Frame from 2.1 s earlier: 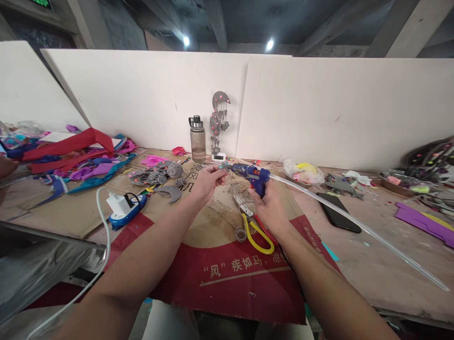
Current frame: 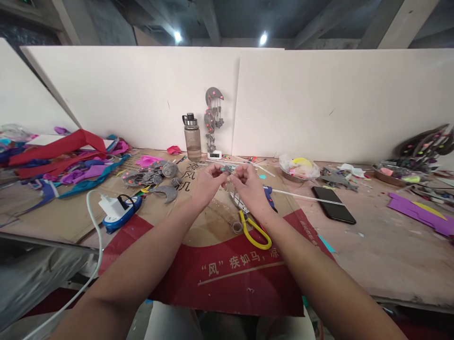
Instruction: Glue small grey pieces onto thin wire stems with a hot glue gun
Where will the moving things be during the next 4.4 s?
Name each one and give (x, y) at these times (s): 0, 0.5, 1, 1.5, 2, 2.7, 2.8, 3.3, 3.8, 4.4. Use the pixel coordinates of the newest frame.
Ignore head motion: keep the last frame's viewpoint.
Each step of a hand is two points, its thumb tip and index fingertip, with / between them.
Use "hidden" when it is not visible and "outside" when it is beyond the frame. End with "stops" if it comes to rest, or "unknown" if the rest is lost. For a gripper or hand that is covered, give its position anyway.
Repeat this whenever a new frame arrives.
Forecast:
right hand: (232, 177)/(237, 172) (241, 174)/(239, 176) (242, 174)/(240, 178) (240, 175)/(240, 179) (242, 175)/(242, 178) (241, 181)/(239, 179) (241, 180)/(239, 181) (240, 177)/(238, 180) stops

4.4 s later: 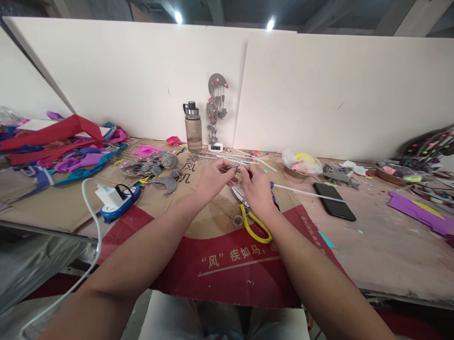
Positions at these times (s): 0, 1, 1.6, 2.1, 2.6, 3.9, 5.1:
right hand: (243, 168)/(240, 175) (243, 167)/(241, 176) (241, 170)/(241, 175) (245, 170)/(244, 173) (247, 174)/(247, 177) (241, 179)/(241, 173) (243, 178)/(243, 177)

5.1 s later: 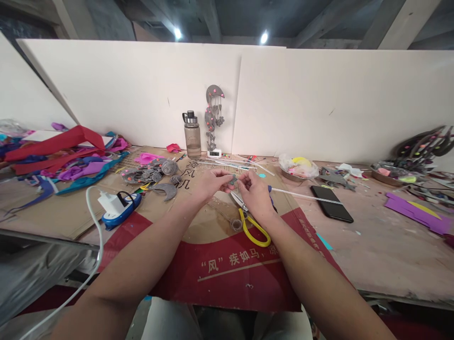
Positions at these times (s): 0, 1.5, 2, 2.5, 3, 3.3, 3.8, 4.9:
blue hot glue gun: (270, 190) (270, 190) (270, 190) (270, 190) (261, 183) (252, 171) (249, 178) (246, 179)
small grey piece: (233, 179) (184, 157) (172, 160) (189, 159) (213, 165) (222, 169) stops
coiled thin grey wire: (237, 225) (261, 191) (287, 189) (247, 242) stops
left hand: (235, 177)/(233, 179) (183, 155)/(181, 156) (170, 156)/(169, 157) (188, 153)/(187, 154) (213, 163)/(212, 164) (224, 169)/(222, 170) stops
right hand: (241, 182)/(240, 181) (249, 168)/(252, 176) (282, 153)/(283, 166) (268, 193)/(268, 202) (257, 186)/(258, 183) (252, 184)/(256, 174) (249, 188)/(249, 177) (247, 190)/(248, 176)

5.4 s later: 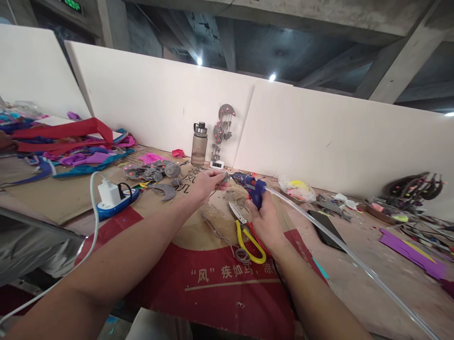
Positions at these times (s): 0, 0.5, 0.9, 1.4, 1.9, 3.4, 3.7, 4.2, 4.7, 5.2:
blue hot glue gun: (253, 186) (262, 199) (270, 208) stops
small grey piece: (226, 177) (231, 178) (232, 178) (234, 181) (235, 181) (237, 183) stops
left hand: (228, 174)/(225, 177) (232, 178)/(231, 179) (230, 179)/(232, 179) (230, 180)/(231, 182) (231, 180)/(232, 181) (239, 184)/(240, 184) (241, 188)/(242, 184) (240, 185)/(240, 183) stops
right hand: (250, 200)/(252, 189) (260, 202)/(267, 205) (231, 188)/(241, 183) (233, 187)/(240, 184) (237, 185)/(238, 186) (242, 186)/(241, 185) (243, 185)/(241, 188) (244, 186)/(240, 194) (242, 187)/(241, 196) (240, 188)/(240, 195)

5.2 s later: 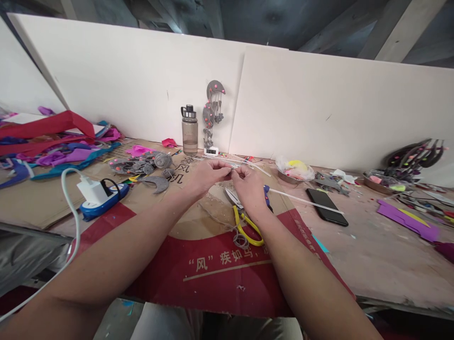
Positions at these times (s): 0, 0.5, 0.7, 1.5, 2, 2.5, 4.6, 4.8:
blue hot glue gun: (266, 191) (266, 191) (266, 191) (266, 191) (266, 191) (266, 191) hidden (259, 164)
small grey piece: (233, 169) (228, 169) (229, 169) (229, 170) (232, 171) (232, 172) (215, 159) (216, 160)
left hand: (234, 171)/(233, 170) (229, 169)/(227, 170) (231, 167)/(228, 169) (230, 166)/(226, 170) (234, 169)/(232, 171) (234, 171)/(234, 172) (217, 159)/(212, 163) (217, 160)/(213, 163)

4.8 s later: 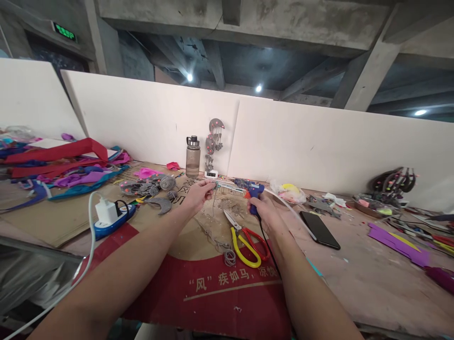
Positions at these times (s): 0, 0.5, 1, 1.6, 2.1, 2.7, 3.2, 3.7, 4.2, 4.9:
blue hot glue gun: (252, 190) (241, 189) (238, 189) (238, 190) (246, 188) (257, 212) stops
small grey piece: (216, 184) (217, 183) (215, 182) (215, 182) (214, 181) (223, 185) (225, 188) (227, 191) stops
left hand: (218, 185)/(214, 187) (217, 182)/(214, 185) (218, 182)/(214, 185) (218, 182)/(213, 186) (216, 181)/(211, 184) (220, 187)/(220, 185) (223, 189)/(223, 189) (227, 190)/(225, 190) (228, 191)/(229, 191) (229, 193)/(229, 194)
right hand: (249, 200)/(250, 199) (237, 199)/(237, 194) (235, 200)/(237, 194) (235, 201)/(236, 196) (242, 198)/(241, 195) (234, 196)/(240, 193) (231, 190)/(230, 192) (232, 190)/(231, 198) stops

